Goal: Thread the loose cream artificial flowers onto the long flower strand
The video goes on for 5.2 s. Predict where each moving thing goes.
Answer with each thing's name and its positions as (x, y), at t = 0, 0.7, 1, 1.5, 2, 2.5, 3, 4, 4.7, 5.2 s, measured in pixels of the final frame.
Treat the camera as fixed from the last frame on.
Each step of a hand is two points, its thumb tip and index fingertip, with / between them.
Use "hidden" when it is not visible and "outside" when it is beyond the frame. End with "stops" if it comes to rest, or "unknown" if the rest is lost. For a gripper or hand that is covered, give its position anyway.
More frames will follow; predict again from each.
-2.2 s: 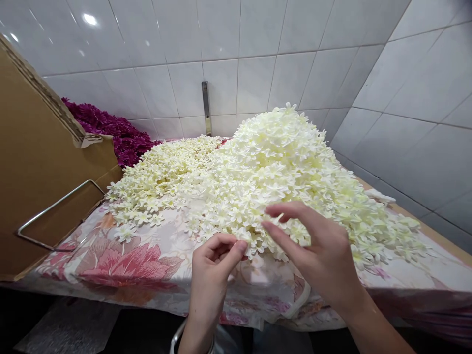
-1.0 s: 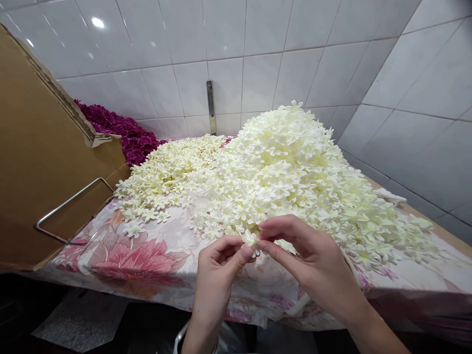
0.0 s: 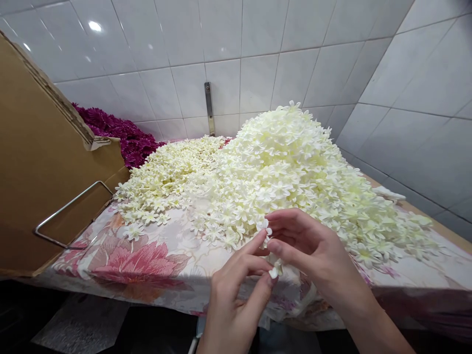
cream artificial flower: (276, 267) (257, 247) (248, 240) (256, 237) (265, 234) (275, 231) (268, 230) (261, 227) (242, 242) (184, 246)
left hand: (270, 270)/(276, 279) (255, 253)/(255, 263) (246, 241)/(246, 241) (286, 243)/(290, 239) (293, 248)/(291, 237) (279, 239)/(278, 245) (275, 235)/(277, 238) (269, 230)/(265, 232) (245, 228)/(245, 235) (200, 227)/(201, 221)
right hand: (265, 239)/(266, 224) (258, 182)/(262, 167) (257, 201)/(255, 193) outside outside (286, 242)/(295, 229) (287, 238)/(294, 228) (286, 237)/(284, 228) (285, 224)/(288, 221) (280, 216)/(279, 211)

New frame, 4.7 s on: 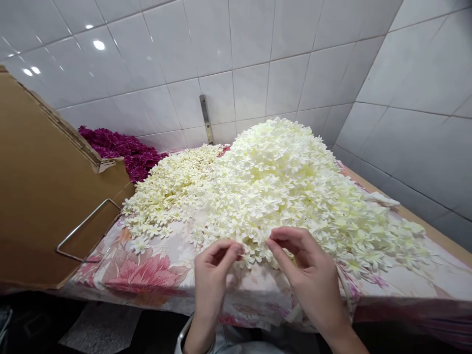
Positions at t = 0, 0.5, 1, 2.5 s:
cream artificial flower: (240, 251) (187, 256) outside outside
left hand: (236, 244)/(238, 249) (197, 244)/(198, 237) (222, 244)/(226, 244) (204, 247)/(209, 248)
right hand: (271, 242)/(273, 239) (266, 234)/(264, 230) (240, 237)/(239, 235) (214, 240)/(210, 240)

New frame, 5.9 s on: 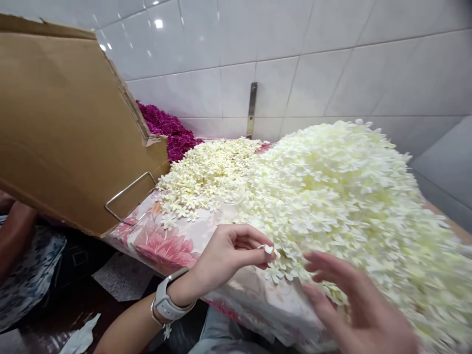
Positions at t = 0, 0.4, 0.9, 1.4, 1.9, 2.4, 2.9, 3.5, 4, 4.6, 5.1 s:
cream artificial flower: (268, 252) (320, 269) (328, 289) (326, 287) (354, 288) hidden hidden hidden hidden hidden hidden
left hand: (274, 258)/(273, 250) (327, 276)/(332, 290) (349, 306)/(331, 306) (335, 285)/(321, 299) (364, 286)/(354, 301) (349, 279)/(343, 297) (355, 262)/(367, 263) (375, 257)/(375, 245) (379, 259)/(380, 250) (382, 264)/(384, 255) (368, 268)/(382, 260)
right hand: (301, 284)/(306, 260) (331, 275)/(331, 268) (345, 306)/(354, 295) (430, 259)/(453, 249) (363, 298)/(379, 291) (421, 255)/(440, 240) (433, 260)/(440, 255) (440, 241)/(431, 231) outside outside outside

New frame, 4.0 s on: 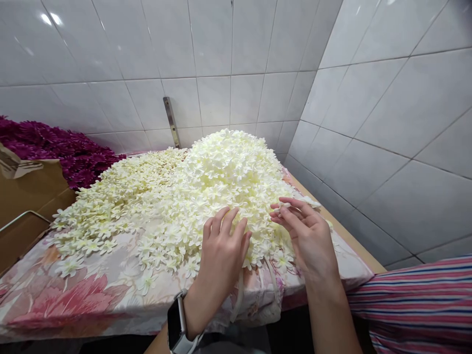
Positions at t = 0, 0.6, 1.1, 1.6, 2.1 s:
cream artificial flower: (284, 206) (324, 230) (324, 229) (323, 224) hidden
left hand: (246, 228)/(247, 222) (246, 231)/(248, 225) (239, 238)/(245, 229) (222, 245)/(229, 234) (211, 247)/(218, 237)
right hand: (280, 207)/(280, 201) (321, 222)/(332, 216) (320, 228)/(326, 220) (316, 223)/(319, 217) (284, 202)/(294, 203)

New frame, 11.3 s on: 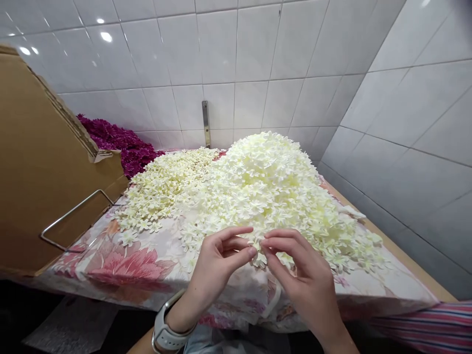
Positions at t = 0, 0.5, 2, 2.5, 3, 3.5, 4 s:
cream artificial flower: (257, 241) (238, 244) (123, 251) (136, 247) (171, 241) (178, 238) (179, 248)
left hand: (259, 249)/(254, 230) (241, 250)/(233, 232) (122, 257)/(115, 256) (134, 251)/(130, 248) (172, 244)/(171, 231) (176, 247)/(177, 233) (180, 254)/(178, 245)
right hand: (268, 250)/(263, 250) (250, 251)/(242, 251) (183, 214)/(180, 194) (175, 212)/(184, 194) (173, 248)/(177, 248) (179, 244)/(182, 235) (185, 247)/(181, 250)

